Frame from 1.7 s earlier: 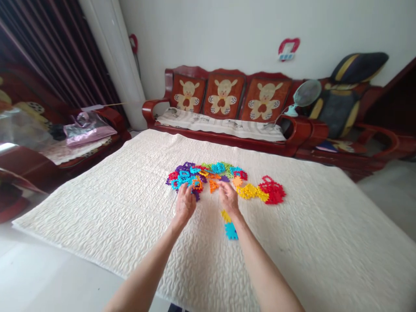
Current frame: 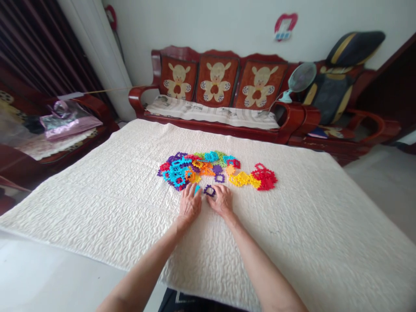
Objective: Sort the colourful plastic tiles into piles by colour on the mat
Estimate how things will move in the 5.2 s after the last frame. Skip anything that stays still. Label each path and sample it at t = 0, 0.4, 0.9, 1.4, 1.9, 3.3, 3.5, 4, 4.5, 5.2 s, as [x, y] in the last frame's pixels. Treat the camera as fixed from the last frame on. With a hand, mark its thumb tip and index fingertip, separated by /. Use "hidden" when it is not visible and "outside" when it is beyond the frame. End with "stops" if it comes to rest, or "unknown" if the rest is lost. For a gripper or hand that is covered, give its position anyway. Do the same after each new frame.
heap of mixed-colour plastic tiles: [192, 168] [193, 166] [195, 171] [194, 168] [193, 163] [193, 167] [193, 169] [192, 170] [189, 173] [182, 175]
pile of red tiles: [265, 178] [265, 178] [265, 178] [265, 178] [265, 178] [265, 178] [270, 178] [252, 178] [202, 176] [184, 191]
pile of yellow tiles: [244, 180] [244, 180] [244, 180] [244, 180] [244, 180] [244, 180] [244, 180] [237, 178] [197, 183] hidden
orange square frame tile: hidden hidden hidden [215, 196] [212, 199] [208, 206] stops
blue gear-edged tile: hidden hidden [213, 193] [208, 193] [207, 195] [203, 205] stops
yellow square frame tile: hidden hidden hidden hidden hidden [198, 174] [175, 217] stops
left hand: [199, 197]/[202, 190] [191, 175]/[181, 167] [210, 201]/[209, 187] [190, 190]/[191, 181] [184, 162]/[180, 156] [187, 170]/[188, 167] [175, 172]/[175, 169] [173, 174]/[173, 174] [166, 173]/[167, 170] [162, 174]/[163, 171]
right hand: [211, 195]/[213, 186] [213, 194]/[214, 184] [217, 195]/[216, 183] [215, 195]/[212, 189] [214, 195]/[213, 187] [206, 173]/[208, 162] [249, 164]/[253, 159] [251, 171]/[253, 169] [207, 169]/[209, 166] [232, 160]/[233, 156]

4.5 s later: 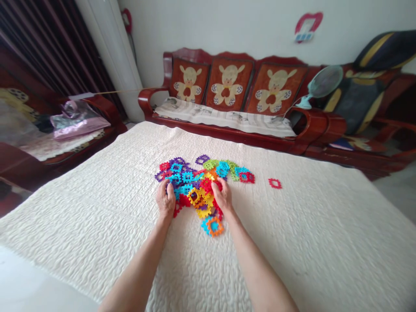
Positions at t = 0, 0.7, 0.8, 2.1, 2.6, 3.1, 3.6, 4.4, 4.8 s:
heap of mixed-colour plastic tiles: [195, 186] [187, 188] [187, 188] [179, 192] [173, 197] [172, 193] [158, 187] [144, 188] [142, 190]
pile of red tiles: [209, 189] [187, 205] [187, 205] [187, 205] hidden hidden hidden hidden hidden
red square frame tile: [276, 184] [276, 184] [271, 181] hidden [199, 188] stops
left hand: [169, 185]/[170, 181] [164, 185]/[166, 181] [166, 185]/[167, 181] [152, 184]/[155, 181] [187, 203]/[186, 195] [223, 222]/[222, 214] [189, 200]/[190, 199] [171, 197]/[173, 192] [176, 237]/[179, 227]
right hand: [215, 182]/[218, 178] [245, 174]/[246, 169] [274, 176]/[279, 172] [183, 179]/[188, 174] [234, 202]/[232, 194] [241, 211]/[240, 203] stops

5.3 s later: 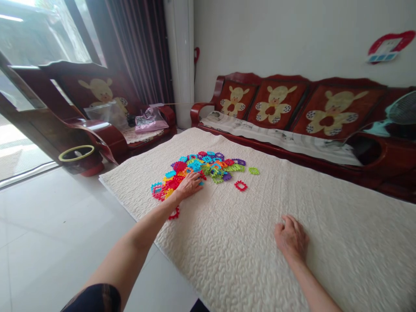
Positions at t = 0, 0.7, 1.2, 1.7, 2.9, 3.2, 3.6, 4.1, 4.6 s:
heap of mixed-colour plastic tiles: [192, 172] [194, 172] [193, 171] [193, 169] [196, 166] [197, 166] [201, 164] stops
left hand: [203, 186]/[204, 183] [188, 196]/[186, 184] [203, 185]/[200, 176] [242, 189]/[239, 180] [169, 172]/[166, 171] [180, 164]/[178, 163] [199, 170]/[193, 164] [202, 170]/[196, 162] [231, 172]/[228, 163]
right hand: [282, 224]/[281, 217] [282, 223]/[282, 217] [282, 224]/[282, 218] [282, 225]/[282, 219] [249, 194]/[248, 190] stops

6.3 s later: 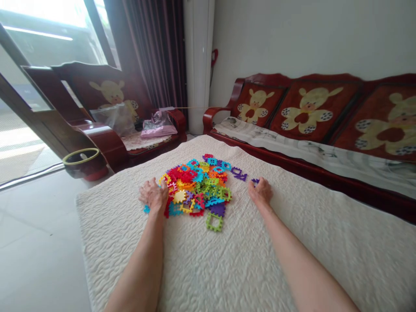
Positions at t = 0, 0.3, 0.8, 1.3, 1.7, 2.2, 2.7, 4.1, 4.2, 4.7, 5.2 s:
heap of mixed-colour plastic tiles: [195, 188] [198, 187] [196, 184] [196, 186] [193, 186] [194, 186] [193, 185] [193, 187] [194, 186] [218, 205] [217, 212]
left hand: [163, 179]/[157, 177] [171, 177]/[167, 175] [175, 174]/[173, 171] [170, 173]/[170, 173] [170, 172]/[170, 172] [172, 173]/[172, 172] [176, 174]/[176, 174] [182, 160]/[180, 166] [184, 162]/[183, 167] [216, 179]/[215, 180] [198, 158]/[196, 156]
right hand: [252, 180]/[258, 178] [233, 176]/[236, 173] [215, 174]/[219, 170] [216, 196]/[224, 186] [203, 194]/[216, 183] [217, 183]/[222, 180] [261, 229]/[259, 221] [262, 227]/[257, 223] [263, 226]/[259, 221] [296, 226]/[291, 218] [289, 222]/[280, 218]

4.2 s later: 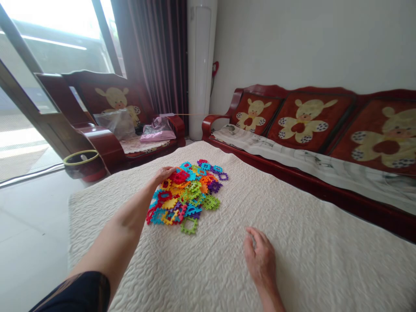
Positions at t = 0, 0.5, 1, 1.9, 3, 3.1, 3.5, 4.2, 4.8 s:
heap of mixed-colour plastic tiles: [185, 192] [206, 211] [208, 219] [209, 217] [209, 226] [209, 227] [204, 227] [220, 248] [234, 265]
left hand: [177, 168]/[176, 173] [205, 185]/[205, 186] [191, 164]/[190, 163] [211, 165]/[208, 163] unknown
right hand: [248, 235]/[245, 230] [279, 235]/[276, 228] [272, 231]/[265, 227] [269, 231]/[261, 229] [271, 230]/[264, 227] [270, 230]/[264, 226] [271, 231]/[266, 225] [255, 241]/[256, 229] [282, 302]/[286, 287]

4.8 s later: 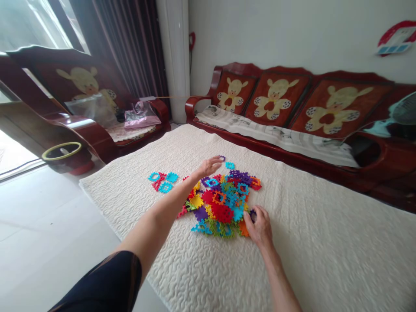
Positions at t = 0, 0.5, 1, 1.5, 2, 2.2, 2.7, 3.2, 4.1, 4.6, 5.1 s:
heap of mixed-colour plastic tiles: [220, 203] [212, 201] [212, 202] [214, 207] [220, 209] [219, 210] [219, 209] [225, 212] [227, 214] [229, 216] [231, 218]
left hand: [221, 165]/[221, 163] [172, 174]/[173, 173] [187, 176]/[186, 172] [195, 179]/[193, 173] [206, 179]/[204, 172] [205, 180]/[203, 173] [207, 181]/[204, 174] [217, 183]/[215, 177] [240, 171]/[238, 172] [241, 172]/[238, 176] [259, 177]/[256, 177]
right hand: [245, 212]/[249, 208] [244, 217]/[246, 211] [245, 217]/[246, 213] [248, 218]/[247, 211] [249, 218]/[251, 210] [248, 219]/[250, 211] [247, 218]/[248, 210] [259, 220]/[259, 211] [270, 219]/[269, 212] [277, 222]/[272, 219] [263, 216]/[267, 211]

